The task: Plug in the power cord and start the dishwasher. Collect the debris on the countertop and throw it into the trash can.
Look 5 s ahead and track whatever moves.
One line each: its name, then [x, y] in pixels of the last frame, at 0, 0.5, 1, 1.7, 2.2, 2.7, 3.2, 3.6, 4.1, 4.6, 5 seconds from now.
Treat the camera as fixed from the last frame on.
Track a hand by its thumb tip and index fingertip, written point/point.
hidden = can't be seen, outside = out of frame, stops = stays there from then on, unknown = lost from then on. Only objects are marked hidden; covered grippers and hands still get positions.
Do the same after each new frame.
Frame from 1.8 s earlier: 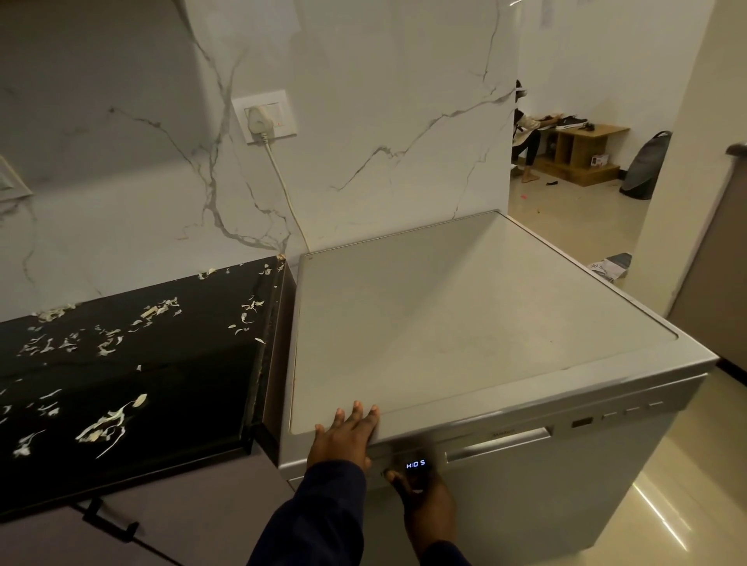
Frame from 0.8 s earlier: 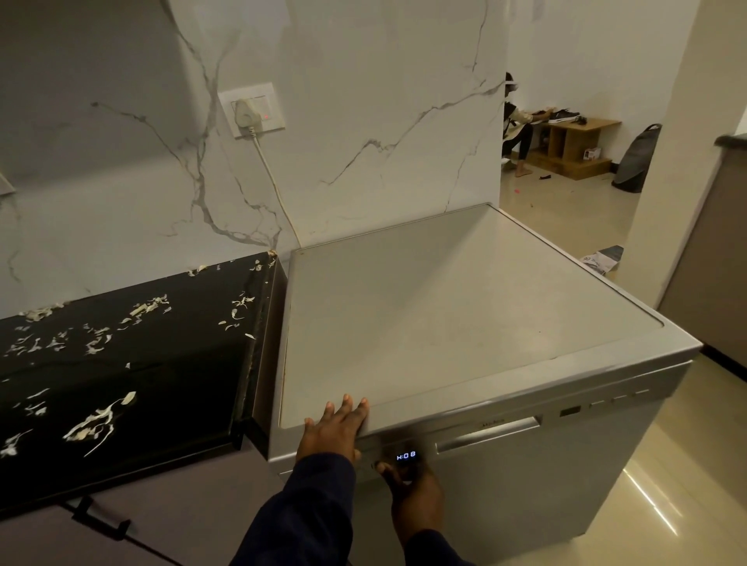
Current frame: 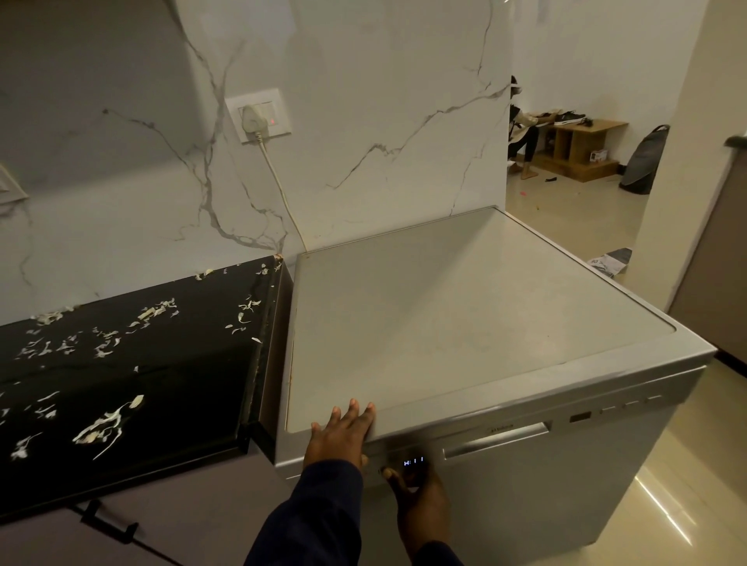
left hand: [363, 453]/[370, 396] [362, 452]/[369, 397] [361, 451]/[368, 395] [362, 451]/[369, 395] [355, 454]/[369, 396] [354, 481]/[351, 432] [185, 403]/[179, 341] outside outside [10, 397]/outside [66, 366]/[41, 339]
right hand: [383, 471]/[403, 475] [383, 471]/[402, 475] [383, 471]/[402, 467] [382, 470]/[400, 468] [390, 467]/[398, 475] [418, 434]/[424, 444] [307, 312]/[318, 300] [139, 335]/[158, 322] [32, 409]/[84, 376] [10, 440]/[134, 379] [85, 384]/[143, 343]

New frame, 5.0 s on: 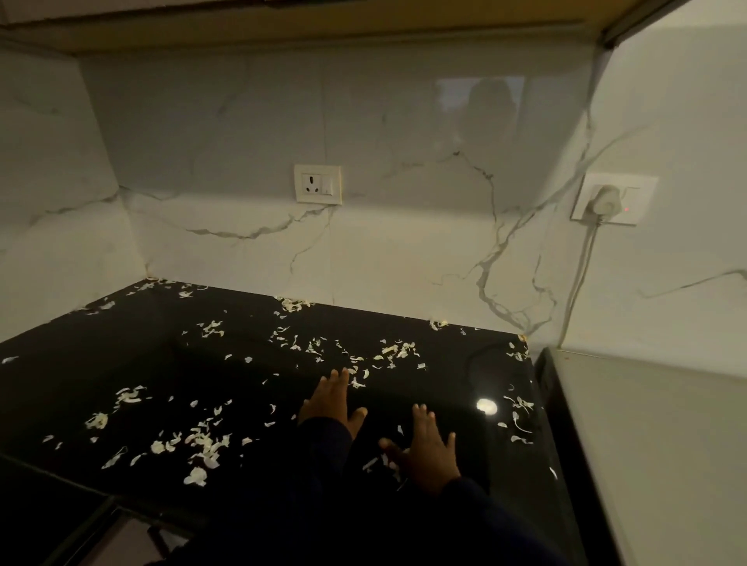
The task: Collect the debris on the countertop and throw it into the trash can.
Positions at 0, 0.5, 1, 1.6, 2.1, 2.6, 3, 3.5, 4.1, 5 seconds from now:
white shredded debris: [356, 356] [356, 356] [356, 356] [356, 356] [356, 356] [436, 326] [407, 350] [417, 356] [401, 331] [395, 344]
left hand: [363, 408]/[345, 363] [419, 398]/[400, 361] [427, 371]/[409, 340] [433, 335]/[421, 308] [445, 314]/[435, 289] [430, 312]/[427, 306] [404, 312]/[400, 299] [407, 312]/[403, 298] [399, 301]/[391, 299] [385, 333]/[381, 321]
right hand: [378, 440]/[417, 404] [479, 440]/[517, 423] [494, 407]/[524, 396] [466, 359]/[497, 373] [481, 326]/[507, 334] [434, 319]/[441, 319] [415, 334]/[410, 333] [474, 334]/[476, 329] [407, 327]/[402, 322] [389, 365]/[402, 354]

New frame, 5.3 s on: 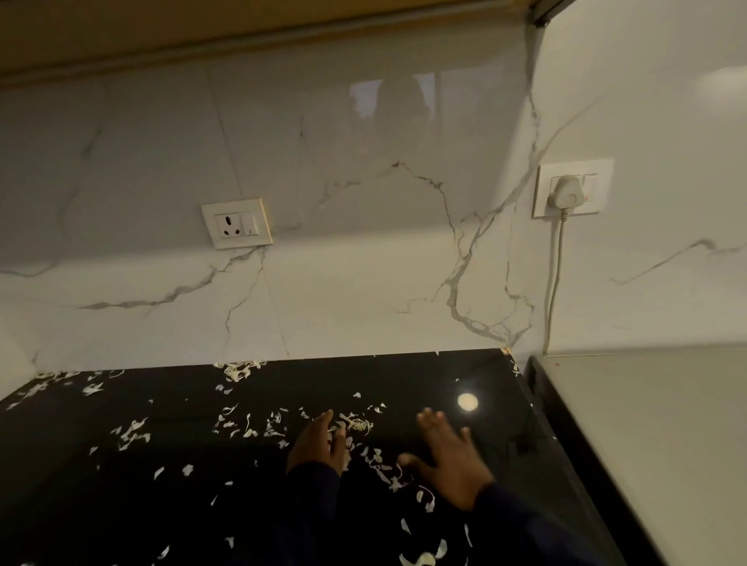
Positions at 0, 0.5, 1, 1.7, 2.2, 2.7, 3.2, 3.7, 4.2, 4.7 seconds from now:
white shredded debris: [360, 434] [362, 458] [312, 480] [276, 500] [293, 474] [279, 450] [305, 436] [231, 457] [219, 511] [185, 515]
left hand: [339, 424]/[328, 405] [355, 468]/[336, 437] [275, 494]/[262, 460] [230, 520]/[223, 479] [199, 499]/[195, 462] [236, 445]/[225, 416] [258, 408]/[247, 388] [231, 416]/[221, 397] [199, 458]/[188, 438] [162, 486]/[152, 459]
right hand: [404, 459]/[419, 410] [413, 540]/[439, 463] [328, 527]/[383, 463] outside [263, 556]/[369, 485] [237, 520]/[292, 438] [335, 416]/[375, 382] [223, 480]/[243, 441] [277, 517]/[322, 449] outside/[259, 485]

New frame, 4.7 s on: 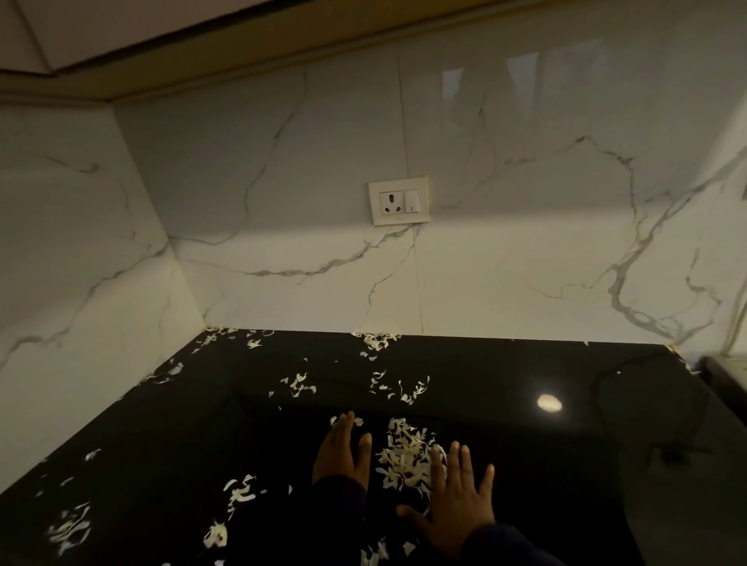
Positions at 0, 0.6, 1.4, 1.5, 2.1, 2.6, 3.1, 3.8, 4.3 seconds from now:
white shredded debris: [406, 455] [399, 453] [406, 452] [404, 455] [410, 452] [391, 464] [400, 457] [402, 461] [412, 457]
left hand: [364, 429]/[348, 405] [332, 452]/[315, 430] [272, 480]/[256, 454] [265, 481]/[249, 455] [227, 493]/[214, 468] [181, 503]/[171, 479] [160, 502]/[146, 486] [123, 505]/[114, 481] [212, 459]/[208, 440]
right hand: [399, 504]/[435, 443] outside/[402, 471] [311, 534]/[341, 485] outside/[309, 516] [309, 505]/[313, 472] outside [268, 518]/[280, 456] [204, 496]/[245, 441] [305, 473]/[355, 428]

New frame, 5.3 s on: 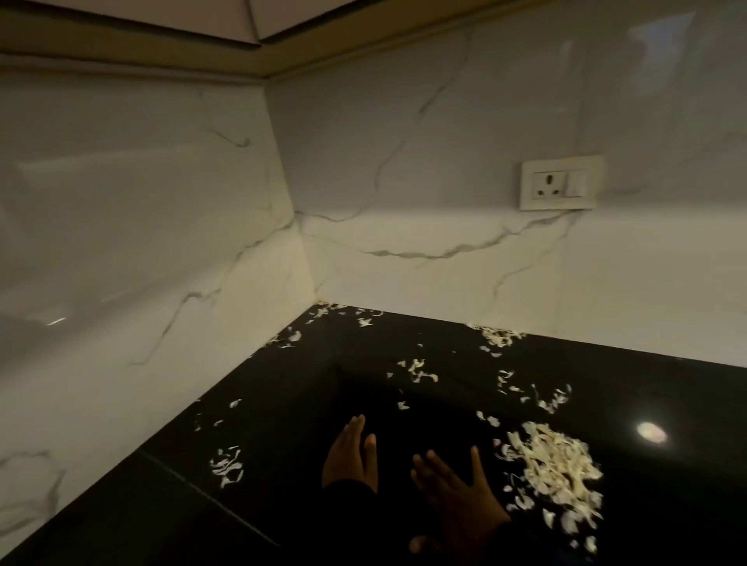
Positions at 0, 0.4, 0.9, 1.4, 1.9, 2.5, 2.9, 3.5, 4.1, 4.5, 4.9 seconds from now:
white shredded debris: [554, 469] [516, 444] [516, 444] [501, 424] [552, 464] [421, 373] [421, 373] [421, 373] [530, 426] [551, 442] [505, 421]

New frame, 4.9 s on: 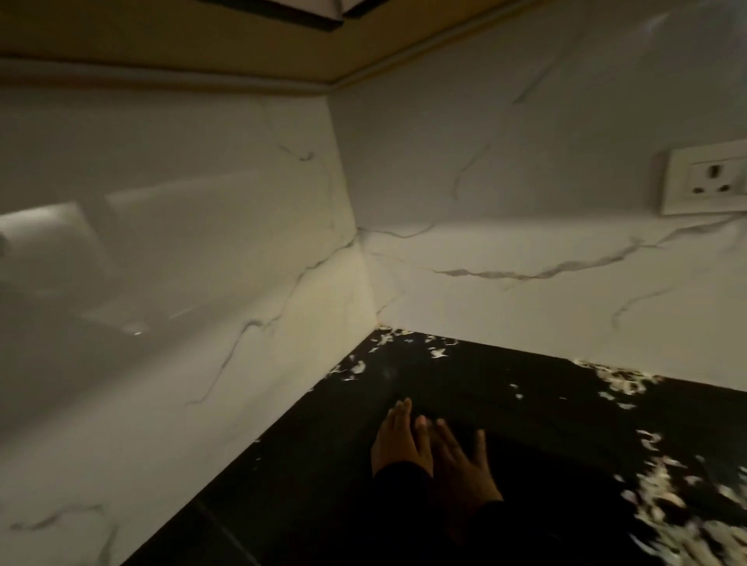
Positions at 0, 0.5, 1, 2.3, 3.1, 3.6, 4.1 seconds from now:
white shredded debris: [689, 525] [689, 525] [373, 342] [390, 336] [412, 340] [473, 362] [609, 406]
left hand: [420, 412]/[405, 392] [237, 446]/[228, 439] [301, 384]/[295, 378] [346, 343]/[343, 337] [359, 329]/[356, 323] [385, 330]/[378, 325] [444, 339]/[436, 331]
right hand: [410, 494]/[416, 430] [255, 515]/[237, 477] [315, 411]/[326, 381] [349, 363]/[358, 343] [364, 341]/[384, 326] [420, 352]/[448, 337] [525, 381]/[576, 374]

